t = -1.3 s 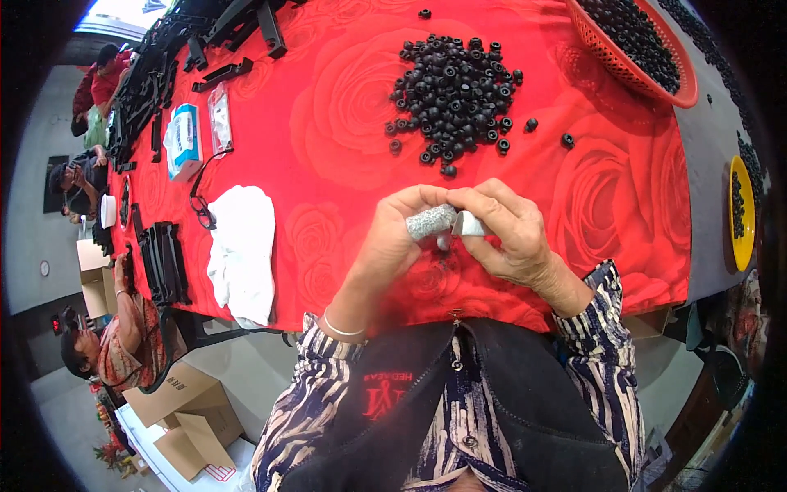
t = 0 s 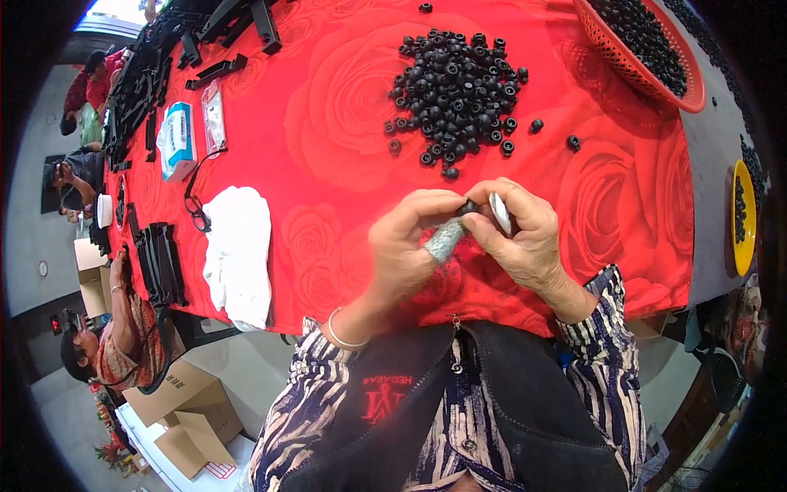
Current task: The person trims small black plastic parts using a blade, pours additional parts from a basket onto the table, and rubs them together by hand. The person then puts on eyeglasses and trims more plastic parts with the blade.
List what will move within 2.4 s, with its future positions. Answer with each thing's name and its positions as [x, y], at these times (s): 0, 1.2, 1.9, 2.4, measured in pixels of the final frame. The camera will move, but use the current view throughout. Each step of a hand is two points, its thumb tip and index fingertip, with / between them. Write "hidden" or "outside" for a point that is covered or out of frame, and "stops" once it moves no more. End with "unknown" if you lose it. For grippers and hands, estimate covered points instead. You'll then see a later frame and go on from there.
small black plastic cap: [469, 208] [462, 223] [454, 219] [455, 217]
metal trimming blade: [500, 214] [491, 276] [478, 207] [475, 209]
left hand: [462, 225]/[455, 199] [449, 230]/[460, 211] [445, 227]/[453, 206] [443, 227]/[453, 203]
right hand: [467, 224]/[473, 198] [475, 238]/[471, 222] [484, 218]/[476, 195] [480, 220]/[473, 197]

